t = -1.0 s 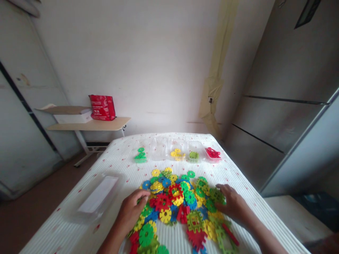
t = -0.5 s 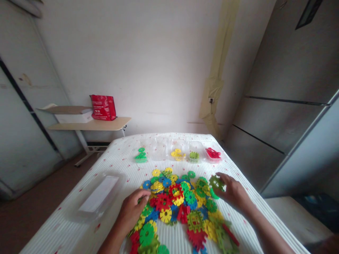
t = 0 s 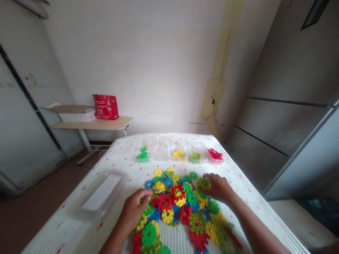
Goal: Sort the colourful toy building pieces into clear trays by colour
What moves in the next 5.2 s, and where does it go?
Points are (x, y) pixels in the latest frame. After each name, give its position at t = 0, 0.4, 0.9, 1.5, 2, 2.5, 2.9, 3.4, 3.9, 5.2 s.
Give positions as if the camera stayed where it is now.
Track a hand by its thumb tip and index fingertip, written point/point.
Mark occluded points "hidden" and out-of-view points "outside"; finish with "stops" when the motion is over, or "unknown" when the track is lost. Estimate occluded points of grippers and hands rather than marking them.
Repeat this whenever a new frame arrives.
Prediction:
light green square toy pieces: (204, 184) (203, 184) (203, 150) (194, 149) (193, 150) hidden hidden hidden hidden hidden
light green lattice toy piece: (169, 175) (169, 175) (169, 175) (169, 175) (169, 175) (169, 175) (167, 174) (170, 169) (196, 146) hidden
right hand: (206, 189)/(204, 177) (206, 191)/(202, 178) (204, 154)/(203, 146) (193, 150)/(196, 147) (190, 150)/(195, 148) (184, 154)/(184, 154) (170, 176)/(172, 171) (175, 171)/(174, 167) (200, 147)/(199, 146) (204, 232)/(197, 222)

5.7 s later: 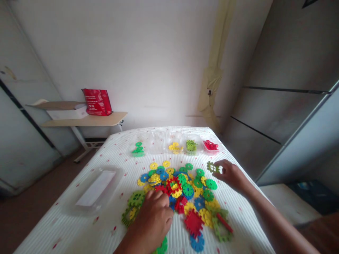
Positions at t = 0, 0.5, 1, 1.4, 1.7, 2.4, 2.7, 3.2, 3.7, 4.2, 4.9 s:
light green square grid piece: (213, 167) (195, 140) hidden hidden hidden hidden hidden hidden hidden hidden hidden
light green lattice toy piece: (213, 207) (213, 207) (213, 207) (213, 207) (213, 207) (216, 206) (211, 196) (202, 180) (204, 183) (201, 184) (199, 188)
light green square frame piece: (222, 226) (222, 226) (222, 226) (222, 226) (222, 226) (218, 216) (214, 204) (205, 188) (207, 190) (203, 187) (202, 190)
red flat toy piece: (225, 222) (225, 222) (225, 222) (225, 222) (225, 222) (217, 217) (216, 208) (203, 187) (196, 208) stops
light green lattice toy piece: hidden hidden hidden hidden hidden (167, 195) (164, 196) (161, 191) stops
left hand: (170, 215)/(169, 223) (168, 215)/(170, 211) (169, 215)/(168, 209) (164, 215)/(170, 212) (163, 212)/(168, 212) (159, 197)/(166, 188) (156, 197)/(166, 185) (150, 195)/(158, 184) (151, 196)/(159, 193) stops
right hand: (215, 173)/(214, 166) (197, 142)/(197, 140) (192, 137)/(193, 136) (205, 167)/(205, 169) (222, 206)/(219, 208) (218, 209)/(215, 211) (215, 200)/(215, 202) (204, 177)/(203, 175) (207, 179)/(205, 178) (200, 191)/(198, 181) (197, 194)/(196, 185)

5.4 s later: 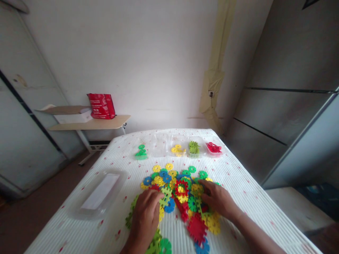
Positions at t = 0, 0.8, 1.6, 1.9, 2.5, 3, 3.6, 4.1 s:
light green lattice toy piece: (199, 203) (206, 162) (201, 146) (200, 147) stops
right hand: (206, 195)/(199, 182) (209, 160)/(210, 160) (204, 144)/(204, 142) (207, 144)/(204, 143) (204, 144)/(202, 145) unknown

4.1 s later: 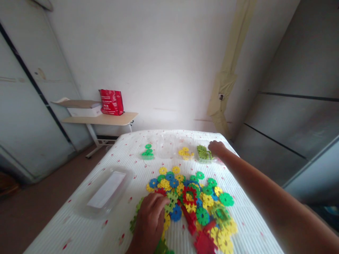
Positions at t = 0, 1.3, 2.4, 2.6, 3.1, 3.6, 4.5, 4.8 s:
light green square frame piece: (220, 213) (222, 214) (177, 200) (176, 201) (178, 204) (205, 152) hidden hidden
light green lattice toy piece: (171, 202) (173, 203) (169, 200) (169, 202) (172, 205) (202, 151) hidden hidden
left hand: (161, 206)/(169, 205) (164, 207)/(173, 205) (166, 203)/(163, 199) (165, 202)/(164, 195) (167, 206)/(167, 203) (165, 202)/(166, 197) (155, 198)/(159, 195) (144, 193)/(147, 190)
right hand: (214, 152)/(210, 150) (225, 215)/(219, 217) (178, 212)/(174, 192) (176, 215)/(171, 190) (175, 219)/(172, 194) (203, 158)/(202, 149) (200, 147)/(204, 143) (190, 170)/(189, 170)

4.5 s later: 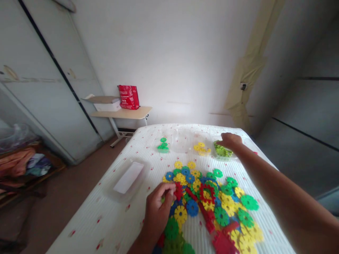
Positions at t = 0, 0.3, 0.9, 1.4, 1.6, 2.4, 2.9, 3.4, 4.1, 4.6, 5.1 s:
stack of light green square pieces: (174, 246) (174, 246) (171, 253) (189, 210) (201, 199) (193, 206) (190, 198) (192, 198) (193, 200) (227, 153) (223, 147)
left hand: (172, 191)/(176, 190) (161, 186)/(164, 183) (159, 184)/(162, 182) (160, 186)/(163, 183) (161, 186)/(164, 183) (189, 204)/(190, 198) (187, 199)/(186, 197) (186, 200)/(187, 191) (186, 202)/(189, 192) (176, 191)/(178, 187) (174, 190)/(176, 187)
right hand: (217, 142)/(222, 139) (208, 167)/(207, 167) outside/(171, 228) (197, 218)/(195, 210) (206, 205)/(210, 203) (201, 207)/(201, 201) (196, 211)/(192, 189) (193, 209)/(194, 188) (201, 213)/(193, 191) (229, 159)/(229, 150) (231, 141)/(231, 136)

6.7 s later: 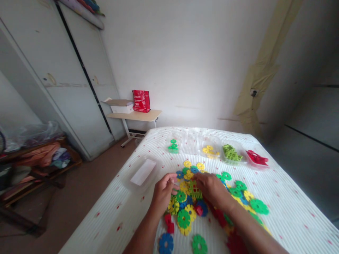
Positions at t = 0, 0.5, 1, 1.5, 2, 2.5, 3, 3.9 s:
light green square grid pieces: (195, 189) (200, 193) (179, 201) (172, 204) (228, 193) (232, 194) (229, 195) (235, 151)
left hand: (173, 178)/(177, 176) (171, 178)/(175, 176) (151, 172)/(155, 169) (149, 171)/(153, 169) (161, 174)/(165, 172) (163, 174)/(166, 173) stops
right hand: (198, 180)/(196, 184) (205, 203)/(195, 183) (185, 211)/(174, 190) (177, 213)/(169, 197) (234, 204)/(223, 184) (234, 207)/(225, 184) (233, 208)/(224, 185) (239, 153)/(239, 144)

